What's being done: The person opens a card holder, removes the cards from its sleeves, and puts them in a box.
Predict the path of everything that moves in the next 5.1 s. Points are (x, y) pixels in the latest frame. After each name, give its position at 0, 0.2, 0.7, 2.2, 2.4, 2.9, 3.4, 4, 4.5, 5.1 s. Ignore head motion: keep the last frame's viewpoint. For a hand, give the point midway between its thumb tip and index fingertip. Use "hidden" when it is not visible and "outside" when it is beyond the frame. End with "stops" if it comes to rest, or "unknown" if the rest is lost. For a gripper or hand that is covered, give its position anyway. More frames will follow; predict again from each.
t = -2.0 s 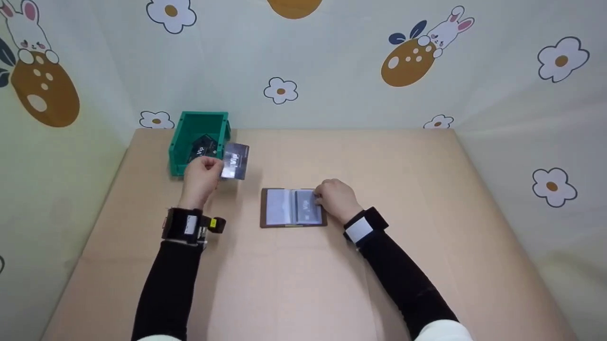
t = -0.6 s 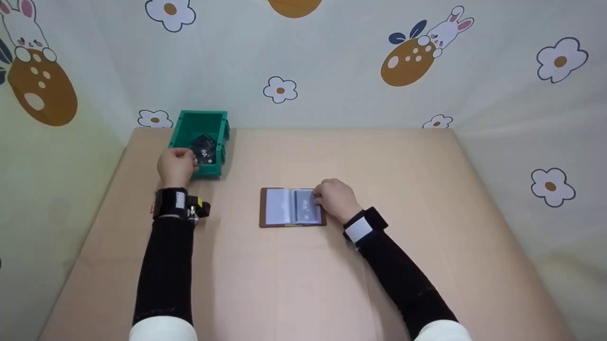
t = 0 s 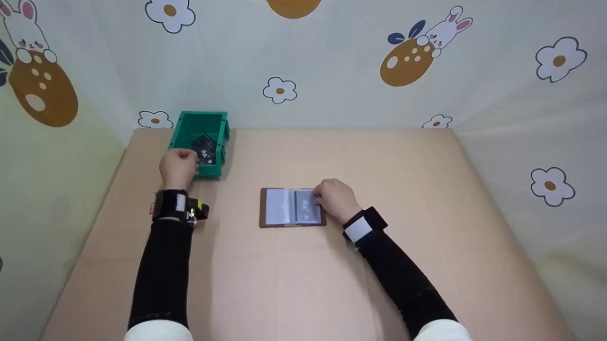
left hand: (189, 156) (198, 158) (239, 182) (262, 211) (262, 211) (263, 211) (262, 211) (263, 211) (291, 209) (300, 215)

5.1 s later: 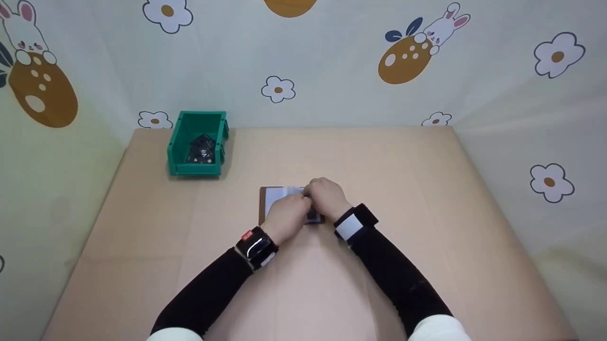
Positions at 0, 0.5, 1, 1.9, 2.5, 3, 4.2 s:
left hand: (299, 214) (300, 211) (297, 212) (279, 214) (260, 216) stops

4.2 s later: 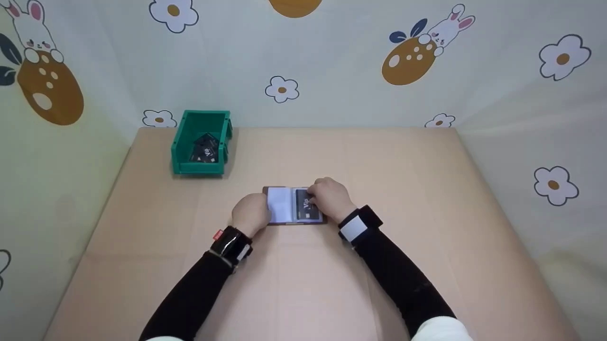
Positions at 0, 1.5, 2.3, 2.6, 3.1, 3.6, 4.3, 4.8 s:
black VIP card: (307, 204) (307, 204) (307, 204) (307, 204) (307, 204) (307, 205) (304, 205) (289, 204)
left hand: (260, 215) (260, 216) (281, 208) (287, 210) (291, 212) (292, 212) (289, 211) (274, 210)

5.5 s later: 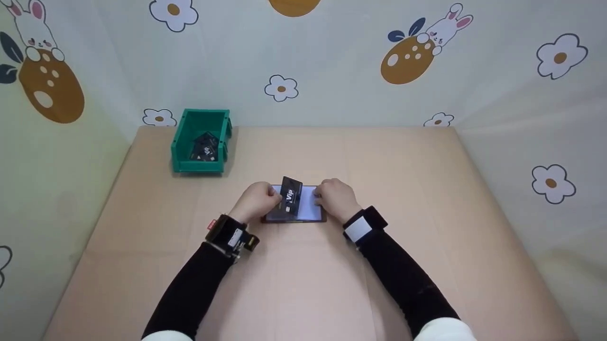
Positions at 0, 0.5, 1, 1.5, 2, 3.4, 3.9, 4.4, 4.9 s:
black VIP card: (290, 195) (290, 187) (277, 176) (228, 144) (203, 141) (205, 149) stops
left hand: (272, 202) (274, 195) (260, 183) (208, 150) (184, 148) (238, 172) (266, 203) stops

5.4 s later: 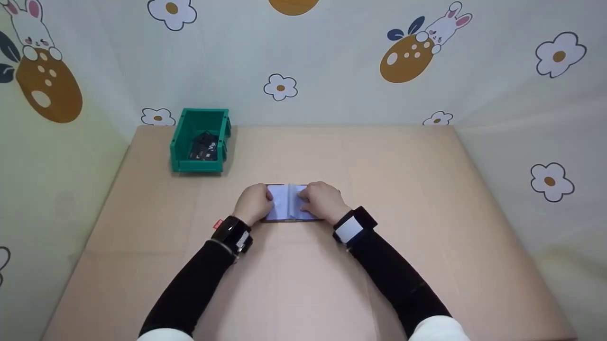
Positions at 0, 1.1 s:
right hand: (300, 210) (284, 194)

